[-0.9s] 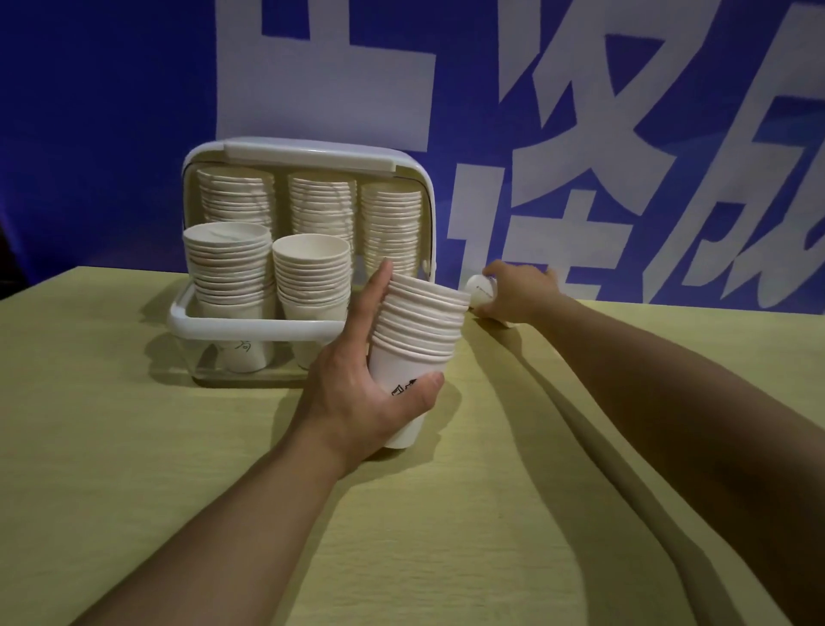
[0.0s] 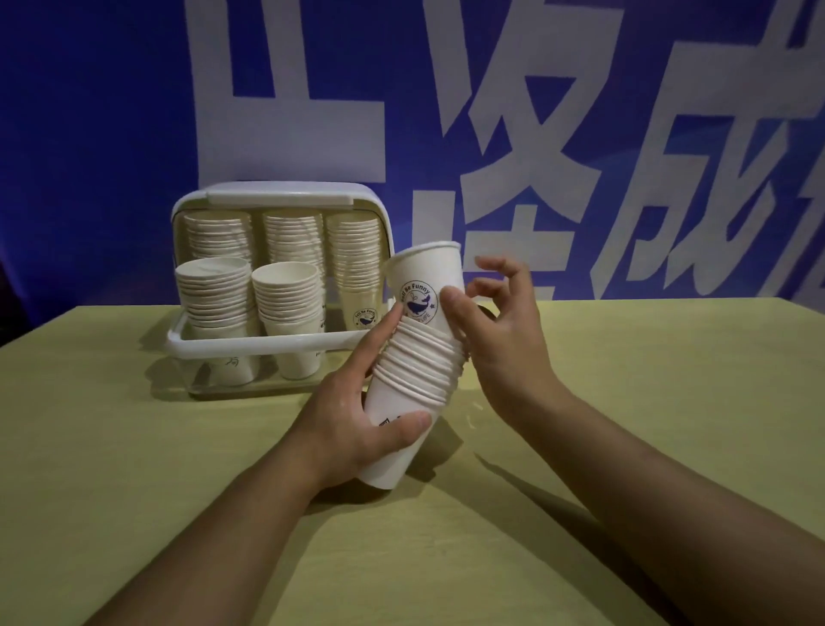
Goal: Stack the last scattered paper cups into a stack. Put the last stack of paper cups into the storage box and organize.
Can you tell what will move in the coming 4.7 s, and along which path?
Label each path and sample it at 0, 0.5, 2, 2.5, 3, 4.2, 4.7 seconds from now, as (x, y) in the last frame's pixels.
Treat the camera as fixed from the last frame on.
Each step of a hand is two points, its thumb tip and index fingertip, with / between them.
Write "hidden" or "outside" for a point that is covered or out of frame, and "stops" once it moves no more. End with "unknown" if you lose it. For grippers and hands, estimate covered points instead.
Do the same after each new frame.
stack of white paper cups: (410, 398) (373, 380) (343, 306) stops
clear storage box lid with white handle: (280, 199) (280, 199) (280, 199) (280, 199) (277, 192) (281, 230) (279, 228)
left hand: (435, 422)/(401, 298) (407, 391)/(350, 285) (270, 318)/(203, 264) (274, 317)/(191, 259) (168, 219)/(151, 199) (227, 301)/(188, 251) (215, 313)/(140, 253)
right hand: (445, 287)/(472, 261) (396, 341)/(400, 298) (331, 315)/(366, 256) (330, 312)/(364, 254) (361, 227)/(368, 206) (354, 295)/(353, 238) (319, 269)/(320, 238)

